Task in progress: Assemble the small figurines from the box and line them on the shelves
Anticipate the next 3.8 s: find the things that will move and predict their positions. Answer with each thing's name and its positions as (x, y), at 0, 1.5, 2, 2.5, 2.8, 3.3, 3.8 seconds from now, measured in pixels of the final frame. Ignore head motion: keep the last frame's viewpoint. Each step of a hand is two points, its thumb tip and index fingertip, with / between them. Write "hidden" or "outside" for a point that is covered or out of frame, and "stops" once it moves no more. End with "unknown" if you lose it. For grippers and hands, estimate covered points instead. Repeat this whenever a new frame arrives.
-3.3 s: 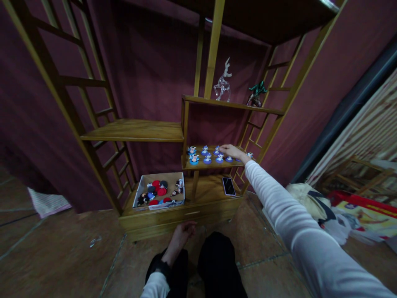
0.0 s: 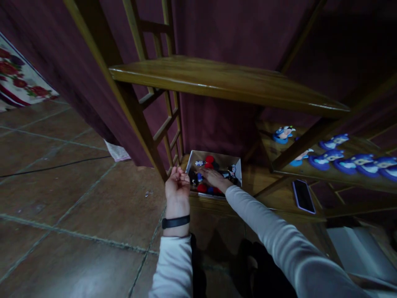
small white and purple figure: hidden (244, 181) (238, 180) (233, 180) stops
round purple base: (211, 190) (211, 190) (217, 183) (224, 175) (229, 175) stops
left hand: (181, 174)/(175, 168) (203, 184)/(203, 177) (205, 186)/(207, 183) (223, 175)/(219, 174) (231, 179)/(230, 174) (233, 180)/(236, 176) (232, 180)/(234, 176)

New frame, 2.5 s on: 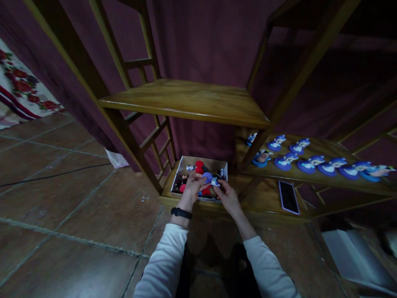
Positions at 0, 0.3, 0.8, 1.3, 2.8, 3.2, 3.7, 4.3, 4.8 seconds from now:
round purple base: (207, 178) (210, 178) (212, 179) (212, 180) (213, 179) (211, 181) (214, 182) (213, 183) (212, 186)
left hand: (207, 178)/(203, 177) (212, 181)/(212, 177) (214, 182)/(217, 178) (214, 182)/(217, 179) (213, 182)/(214, 181) (212, 182)/(213, 182) (210, 179)/(208, 182) (210, 182)/(207, 184) (209, 181)/(209, 181)

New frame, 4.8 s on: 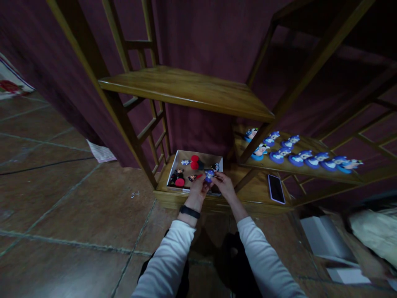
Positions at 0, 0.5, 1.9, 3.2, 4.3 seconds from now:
small white and purple figure: (210, 174) (210, 174) (244, 245) (242, 235) (239, 232)
round purple base: (208, 180) (208, 179) (242, 257) (242, 244) (237, 242)
left hand: (206, 175)/(206, 175) (206, 177)/(205, 175) (239, 244)/(238, 241) (238, 239)/(237, 236) (235, 236)/(235, 234)
right hand: (212, 179)/(211, 175) (211, 179)/(210, 178) (253, 264)/(246, 253) (245, 241)/(245, 239) (244, 241)/(244, 238)

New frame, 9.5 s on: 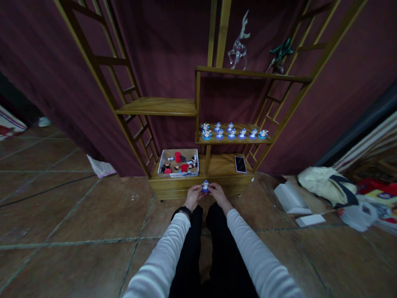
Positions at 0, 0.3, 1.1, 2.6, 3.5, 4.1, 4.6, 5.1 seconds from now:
small white and purple figure: (205, 185) (206, 184) (204, 184) (206, 186) (208, 183) (211, 181) (214, 178) (214, 180)
round purple base: (205, 190) (205, 189) (204, 189) (205, 191) (205, 190) (208, 186) (212, 184) (213, 185)
left hand: (204, 187)/(202, 187) (203, 187)/(202, 186) (202, 186)/(203, 185) (203, 187)/(204, 186) (206, 187)/(206, 184) (208, 185)/(207, 181) (214, 181)/(213, 179) (214, 184)/(213, 181)
right hand: (208, 187)/(209, 188) (208, 187)/(209, 187) (207, 188)/(206, 186) (208, 188)/(206, 187) (209, 186)/(208, 179) (211, 183)/(209, 178) (215, 180)/(214, 176) (217, 183)/(215, 183)

